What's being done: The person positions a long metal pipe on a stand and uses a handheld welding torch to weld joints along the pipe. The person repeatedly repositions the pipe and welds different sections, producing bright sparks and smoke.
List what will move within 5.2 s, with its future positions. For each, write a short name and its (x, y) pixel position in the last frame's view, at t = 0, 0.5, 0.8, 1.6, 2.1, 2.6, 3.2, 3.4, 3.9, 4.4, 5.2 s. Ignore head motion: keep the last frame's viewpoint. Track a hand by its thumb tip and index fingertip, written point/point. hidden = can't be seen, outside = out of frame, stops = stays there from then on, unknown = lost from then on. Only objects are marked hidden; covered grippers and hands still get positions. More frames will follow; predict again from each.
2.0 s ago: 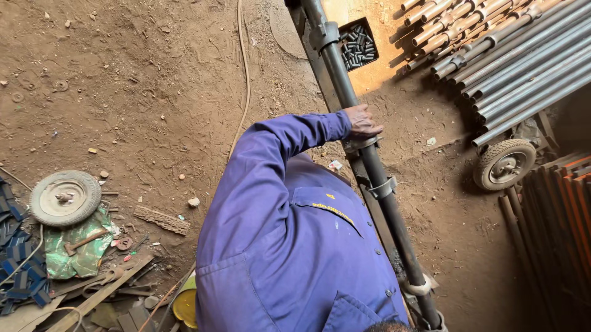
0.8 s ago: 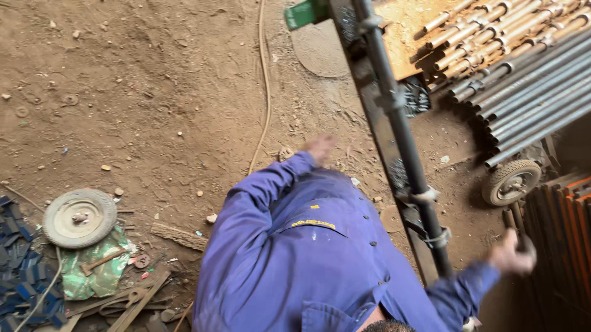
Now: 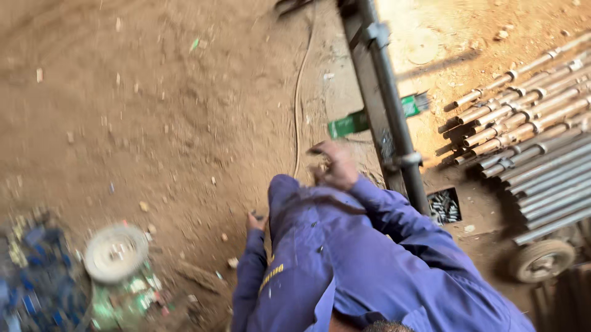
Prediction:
red and black welding electrode holder: (292, 6) (292, 6) (292, 6) (292, 6) (292, 6) (292, 6) (292, 6) (292, 6) (292, 6) (292, 6) outside
left hand: (271, 207)/(253, 200) (214, 152)/(203, 149) (170, 95)/(158, 90) outside outside outside outside outside outside outside outside
right hand: (311, 168)/(312, 152) (242, 98)/(244, 84) (207, 61)/(211, 47) outside outside outside outside outside outside outside outside

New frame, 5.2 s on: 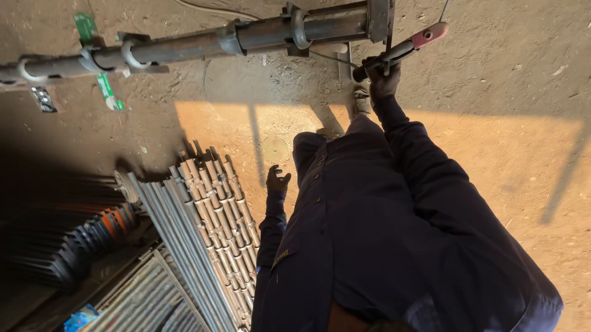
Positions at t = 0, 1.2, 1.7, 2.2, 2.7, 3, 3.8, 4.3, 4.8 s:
red and black welding electrode holder: (402, 51) (371, 152) (345, 141) (336, 137) (332, 136) (332, 133) (336, 132) (337, 122) (332, 117)
left hand: (292, 170)/(277, 158) (301, 37)/outside (300, 35)/outside (301, 35)/outside (302, 34)/outside (304, 35)/outside (303, 34)/outside (303, 35)/outside unknown
right hand: (368, 61)/(384, 49) (341, 172)/(373, 149) (317, 158)/(355, 136) (308, 154)/(346, 134) (305, 152)/(343, 132) (306, 152)/(342, 131) (306, 144)/(356, 128) (311, 135)/(362, 118) (307, 134)/(355, 117)

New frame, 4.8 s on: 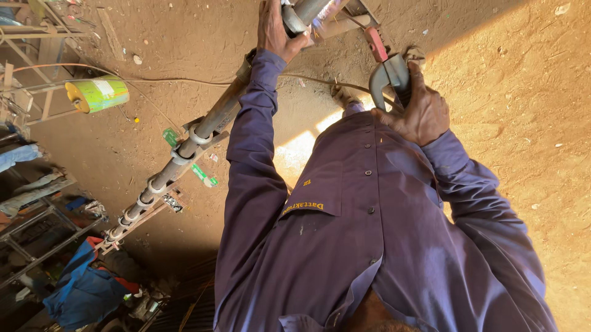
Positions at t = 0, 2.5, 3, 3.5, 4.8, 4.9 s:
red and black welding electrode holder: (389, 70) (365, 97) (365, 96) (365, 96) (408, 79) (411, 77)
right hand: (374, 113)/(419, 63) (358, 142)/(386, 89) (358, 142)/(385, 89) (358, 142)/(385, 90) (394, 131)/(424, 77) (395, 128)/(426, 78)

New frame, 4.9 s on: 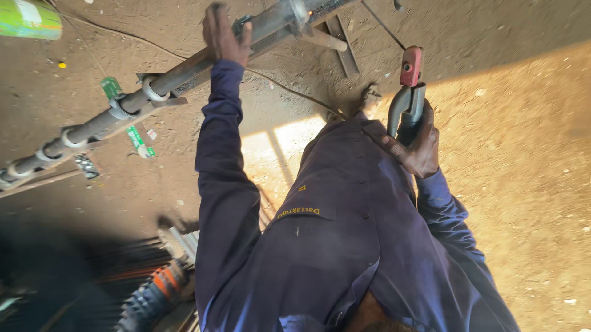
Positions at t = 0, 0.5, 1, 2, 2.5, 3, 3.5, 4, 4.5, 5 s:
red and black welding electrode holder: (408, 94) (414, 93) outside outside outside outside outside outside outside (416, 27)
long steel pipe with cup collars: (164, 85) (162, 87) (177, 78) (276, 73) (274, 78) (274, 79) (272, 78) (271, 76) (268, 63) (170, 86)
left hand: (254, 17)/outside (246, 64)/(220, 31) (246, 67)/(222, 37) (242, 99)/(240, 96) (241, 105)/(238, 101) (243, 106)/(237, 101) (244, 106)/(236, 99) (245, 107)/(235, 99) (241, 93)/(228, 83) (241, 70)/(218, 38)
right hand: (382, 138)/(420, 99) (388, 139)/(433, 102) (438, 57)/outside outside outside outside outside outside outside (398, 88)/(440, 27)

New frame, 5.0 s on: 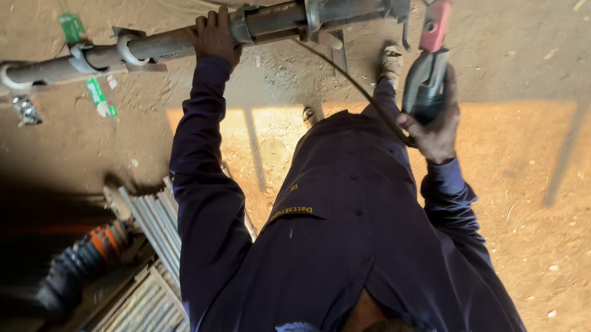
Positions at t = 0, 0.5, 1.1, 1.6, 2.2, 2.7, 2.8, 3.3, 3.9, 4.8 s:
red and black welding electrode holder: (428, 63) (368, 103) (359, 93) (354, 93) (352, 94) (351, 94) (351, 94) (350, 96) (352, 94) (356, 115)
long steel pipe with cup collars: (157, 47) (159, 37) (159, 39) (159, 40) (158, 42) (157, 40) (156, 40) (157, 41) (158, 39) (161, 30)
left hand: (238, 45)/(220, 4) (226, 36)/(213, 7) (224, 38)/(214, 12) (224, 38)/(215, 9) (225, 41)/(213, 10) (226, 43)/(213, 10) (226, 44)/(212, 8) (225, 45)/(212, 8) (228, 41)/(216, 9) (232, 34)/outside
right hand: (397, 116)/(448, 68) (337, 144)/(389, 104) (330, 133)/(381, 95) (327, 133)/(377, 95) (326, 133)/(375, 94) (325, 135)/(372, 95) (325, 135)/(370, 95) (324, 135)/(368, 95) (326, 133)/(370, 93) (329, 151)/(367, 120)

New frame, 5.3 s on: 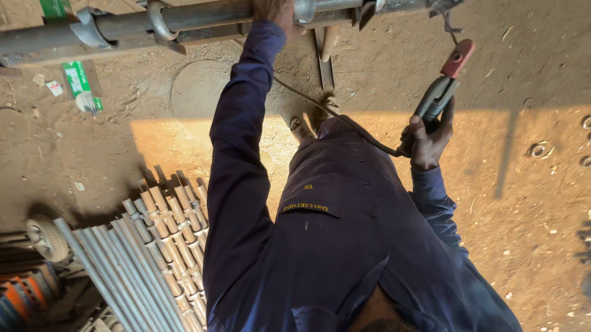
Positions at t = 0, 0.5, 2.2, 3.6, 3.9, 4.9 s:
red and black welding electrode holder: (440, 90) (419, 37) (312, 102) (379, 127) (379, 115) (378, 116)
long steel pipe with cup collars: (256, 6) outside (115, 50) stops
right hand: (411, 117)/(448, 93) (397, 72)/(432, 36) (285, 121)/(325, 110) (346, 138)/(385, 136) (345, 129)/(385, 126) (344, 131)/(384, 125)

